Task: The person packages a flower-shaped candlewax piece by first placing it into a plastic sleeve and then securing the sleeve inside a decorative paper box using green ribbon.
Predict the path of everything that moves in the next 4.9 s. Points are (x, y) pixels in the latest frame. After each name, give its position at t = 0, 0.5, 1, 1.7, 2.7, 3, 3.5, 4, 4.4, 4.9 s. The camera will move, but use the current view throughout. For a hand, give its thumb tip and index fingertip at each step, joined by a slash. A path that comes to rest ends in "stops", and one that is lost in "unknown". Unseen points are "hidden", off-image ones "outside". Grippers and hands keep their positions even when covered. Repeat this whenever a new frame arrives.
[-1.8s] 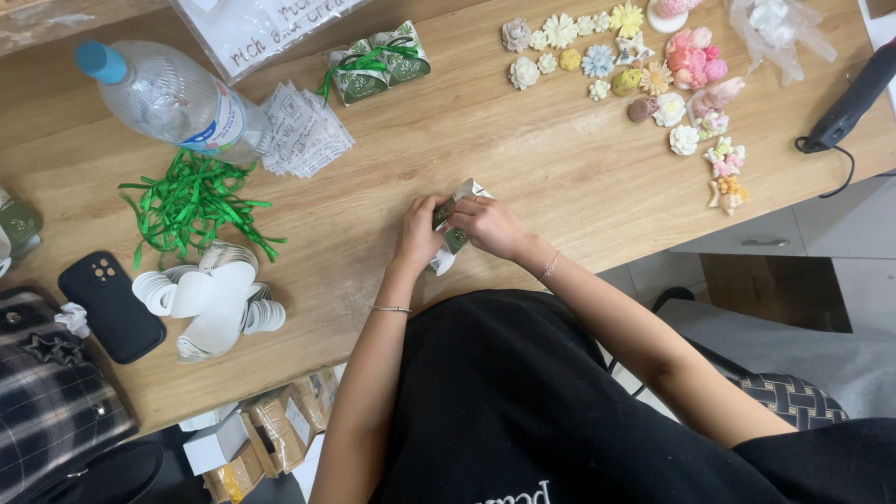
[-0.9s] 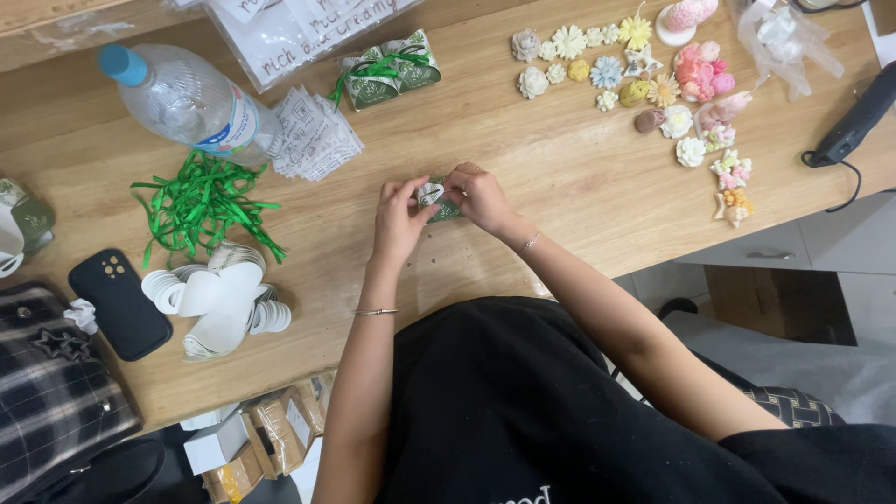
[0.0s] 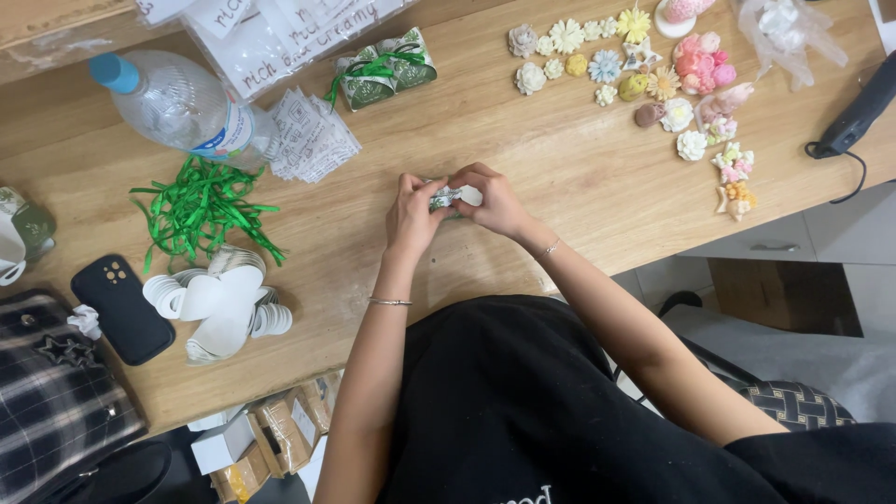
green and white patterned paper box: (447, 199) (449, 196) (448, 197) (426, 202) (424, 220) (425, 223) (433, 207) stops
green ribbon strip: hidden hidden hidden hidden hidden hidden (341, 267) (445, 250) (420, 241) (458, 244)
left hand: (452, 211)/(445, 180) (445, 202)/(443, 179) (445, 205)/(444, 179) (435, 220)/(413, 180) (208, 239)/(192, 243) (200, 241)/(188, 244) (368, 274)/(360, 266) (409, 273)/(404, 268) (344, 248)/(340, 243) (398, 296)/(398, 294)
right hand: (456, 202)/(451, 186) (485, 179)/(482, 166) (461, 207)/(457, 182) (435, 209)/(429, 203) (423, 225)/(421, 217) (424, 227)/(424, 218) (407, 268)/(389, 234) (475, 240)/(472, 247) (505, 233)/(515, 246) (532, 185)/(521, 191)

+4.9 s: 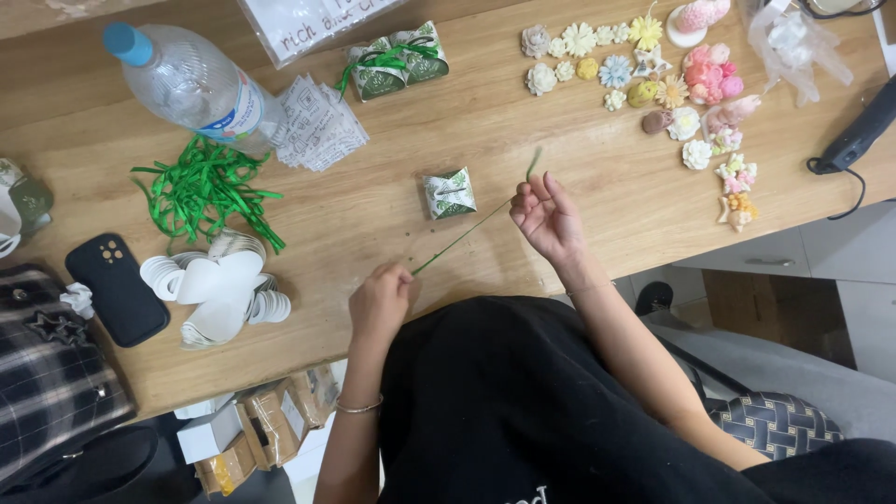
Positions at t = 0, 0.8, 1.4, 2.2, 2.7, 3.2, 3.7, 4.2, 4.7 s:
green ribbon strip: (469, 231) (455, 251) (451, 250) (447, 189) (458, 187) (455, 168) (452, 166) (452, 176) (454, 178)
left hand: (405, 281)/(406, 279) (429, 185)/(428, 178) (446, 191)/(450, 179) (405, 128)/(410, 133) (439, 150)/(436, 130) (443, 151)/(444, 147) (450, 154)/(450, 148) (446, 165)/(446, 161) (451, 170)/(454, 157)
right hand: (546, 176)/(535, 181) (464, 210)/(457, 211) (457, 200)/(457, 204) (486, 220)/(479, 217) (492, 199)/(469, 187) (465, 150)/(457, 156) (455, 172)/(457, 172) (458, 179)/(449, 164) (463, 167)/(463, 178)

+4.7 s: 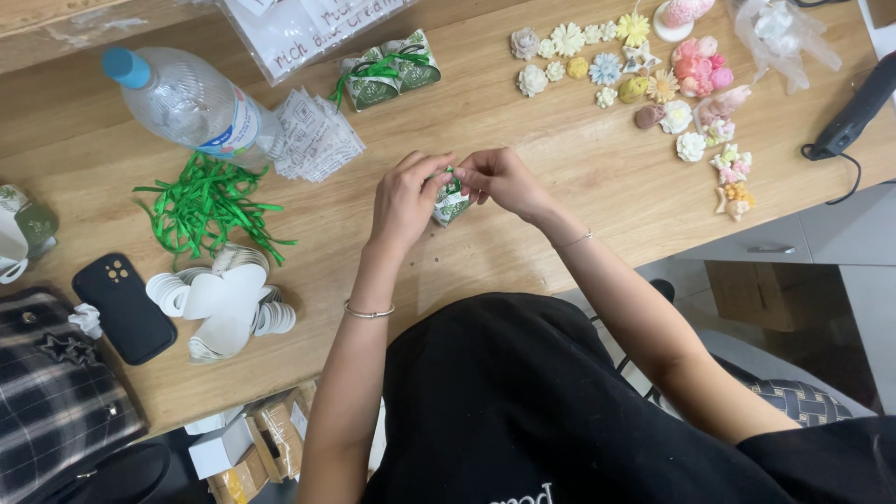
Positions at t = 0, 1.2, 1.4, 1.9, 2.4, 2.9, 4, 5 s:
green and white patterned paper box: (449, 202) (447, 196) (445, 201) (444, 194) (442, 193) (435, 199) (420, 206) (418, 210)
green ribbon strip: (452, 182) (446, 206) (447, 213) (441, 199) (443, 199) (440, 207) (424, 213) (417, 216)
left hand: (448, 173)/(451, 161) (383, 235)/(379, 229) (382, 235)/(377, 230) (365, 220)/(361, 219) (438, 219)/(421, 192) (417, 209)/(413, 213) (412, 217)/(412, 211) (418, 219)/(413, 217)
right hand: (460, 170)/(461, 182) (517, 200)/(522, 211) (515, 199)/(522, 207) (513, 182)/(523, 187) (459, 213)/(467, 189) (458, 209)/(467, 210) (425, 209)/(420, 204) (422, 222)/(420, 206)

